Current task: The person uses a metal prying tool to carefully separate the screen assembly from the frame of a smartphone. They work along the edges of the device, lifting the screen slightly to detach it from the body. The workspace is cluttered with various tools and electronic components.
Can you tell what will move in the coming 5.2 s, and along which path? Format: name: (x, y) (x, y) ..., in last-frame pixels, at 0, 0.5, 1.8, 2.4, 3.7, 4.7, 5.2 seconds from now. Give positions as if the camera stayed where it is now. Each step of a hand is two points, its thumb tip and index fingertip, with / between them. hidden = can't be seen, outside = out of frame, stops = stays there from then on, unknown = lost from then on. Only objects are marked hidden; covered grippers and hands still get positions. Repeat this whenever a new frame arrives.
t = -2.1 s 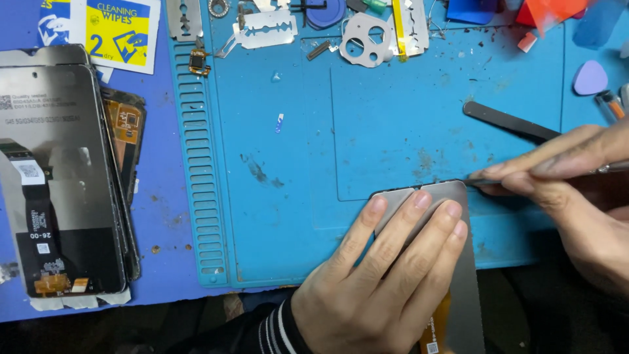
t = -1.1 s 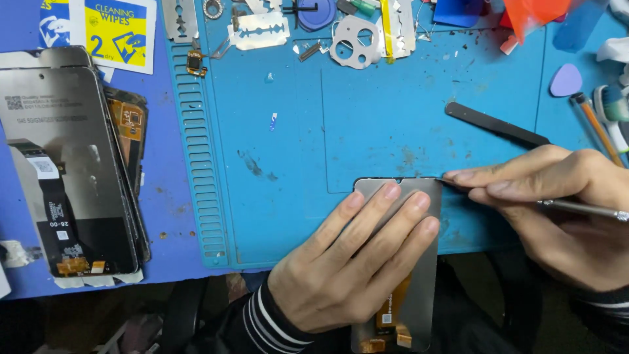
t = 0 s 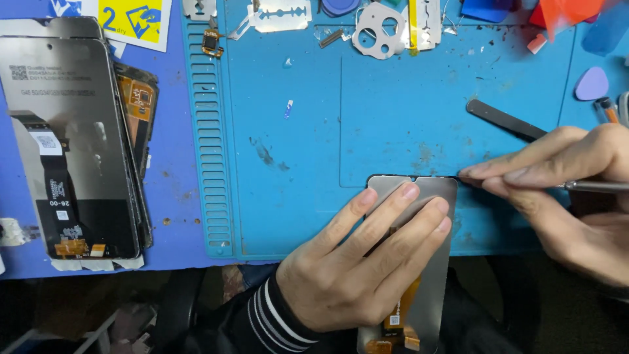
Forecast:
metal prying tool: (578, 185) (561, 187) (584, 184) (580, 190) (578, 188) (582, 195) (560, 188)
left hand: (431, 254)/(449, 222) (431, 246)/(446, 220) (432, 247)/(449, 221) (433, 252)/(449, 221) (425, 263)/(450, 223) (423, 258)/(447, 223) (418, 261)/(446, 220)
right hand: (490, 169)/(489, 179) (478, 187)/(501, 186) (488, 172)/(532, 186) (481, 177)/(523, 177) (482, 178)/(524, 180) (491, 176)/(531, 185) (477, 184)/(500, 175)

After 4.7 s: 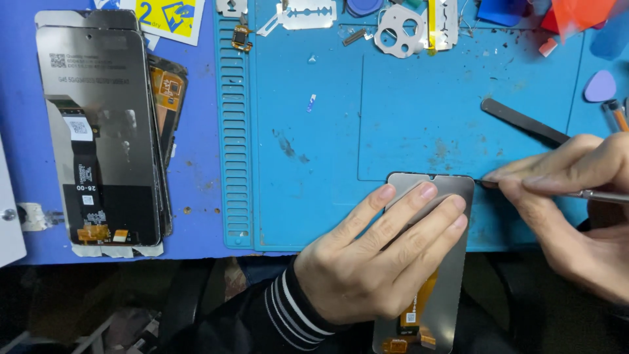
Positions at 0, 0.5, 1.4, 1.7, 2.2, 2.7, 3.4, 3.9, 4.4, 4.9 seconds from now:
metal prying tool: (596, 196) (575, 187) (546, 188) (539, 190) (530, 183) (518, 178) (517, 183) (525, 165) (524, 176) (535, 182)
right hand: (505, 177)/(545, 186) (493, 183)/(516, 175) (467, 189)/(494, 181) (461, 189)/(478, 180) (451, 181)/(473, 178) (452, 179)/(462, 176) (450, 182)/(469, 178) (449, 176)/(477, 168) (455, 183)/(474, 173) (463, 182)/(484, 178)

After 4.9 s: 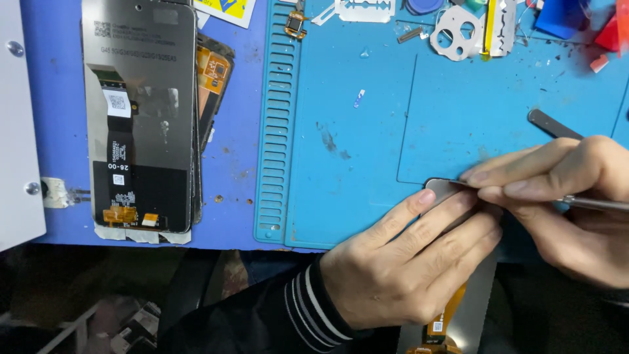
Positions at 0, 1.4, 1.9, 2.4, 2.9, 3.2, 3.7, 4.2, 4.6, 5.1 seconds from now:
metal prying tool: (580, 202) (557, 197) (563, 195) (563, 191) (570, 193) (589, 202) (570, 201) (565, 195) (565, 181) (559, 176)
right hand: (501, 196)/(525, 193) (469, 185)/(511, 185) (473, 183)/(519, 185) (473, 178)/(517, 183) (480, 182)/(521, 187) (497, 187)/(527, 189) (493, 195)/(512, 190) (488, 192)/(512, 187) (479, 186)/(506, 183) (473, 181)/(500, 182)

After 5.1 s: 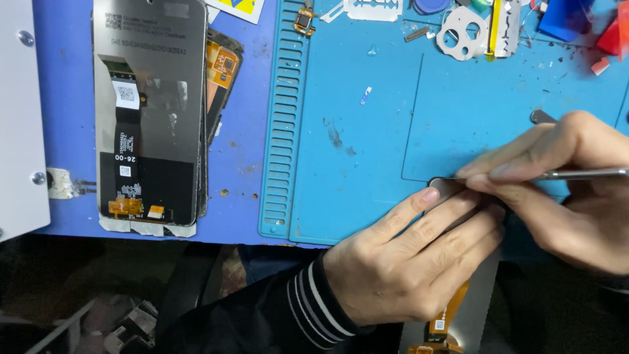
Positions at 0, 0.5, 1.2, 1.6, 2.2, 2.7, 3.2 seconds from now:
metal prying tool: (564, 175) (557, 168) (557, 177) (583, 181) (576, 178) (579, 174) (577, 185)
right hand: (478, 180)/(506, 181) (476, 177)/(495, 175) (473, 179)/(502, 177) (488, 173)/(533, 178) (481, 170)/(526, 178) (480, 167)/(526, 176) (481, 175)/(525, 185)

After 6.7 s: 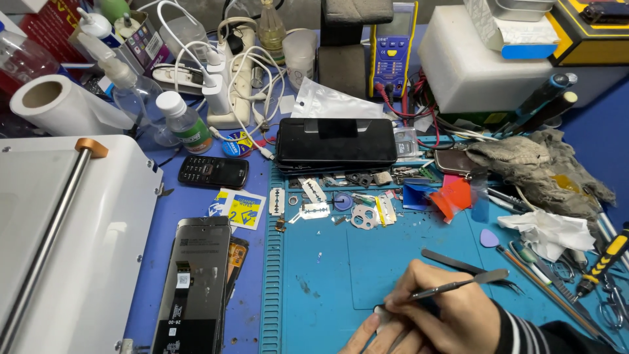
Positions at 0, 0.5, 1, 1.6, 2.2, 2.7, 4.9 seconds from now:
metal prying tool: (447, 287) (455, 286) (458, 308) (472, 282) (457, 289) (454, 300) (433, 275)
right hand: (396, 299)/(405, 304) (404, 302)/(402, 304) (399, 312)/(409, 318) (431, 293)/(447, 285) (417, 299)/(430, 293) (415, 310)/(428, 305) (393, 277)/(394, 285)

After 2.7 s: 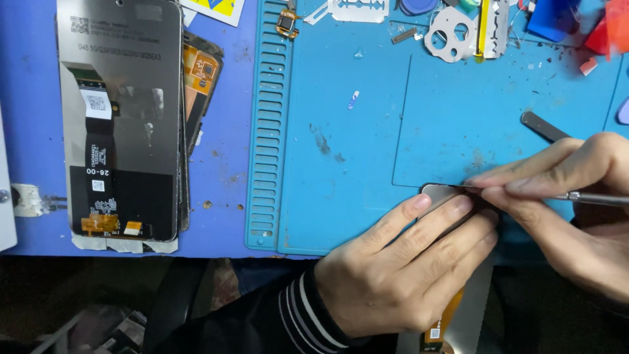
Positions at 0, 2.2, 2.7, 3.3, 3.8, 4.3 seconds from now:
metal prying tool: (586, 198) (568, 149) (594, 180) outside outside outside
phone screen with orange flex cable: (452, 279) hidden hidden (468, 207) (467, 212) (512, 223)
right hand: (489, 191)/(522, 191) (484, 139)/(482, 154) (508, 169)/(519, 174) outside outside outside

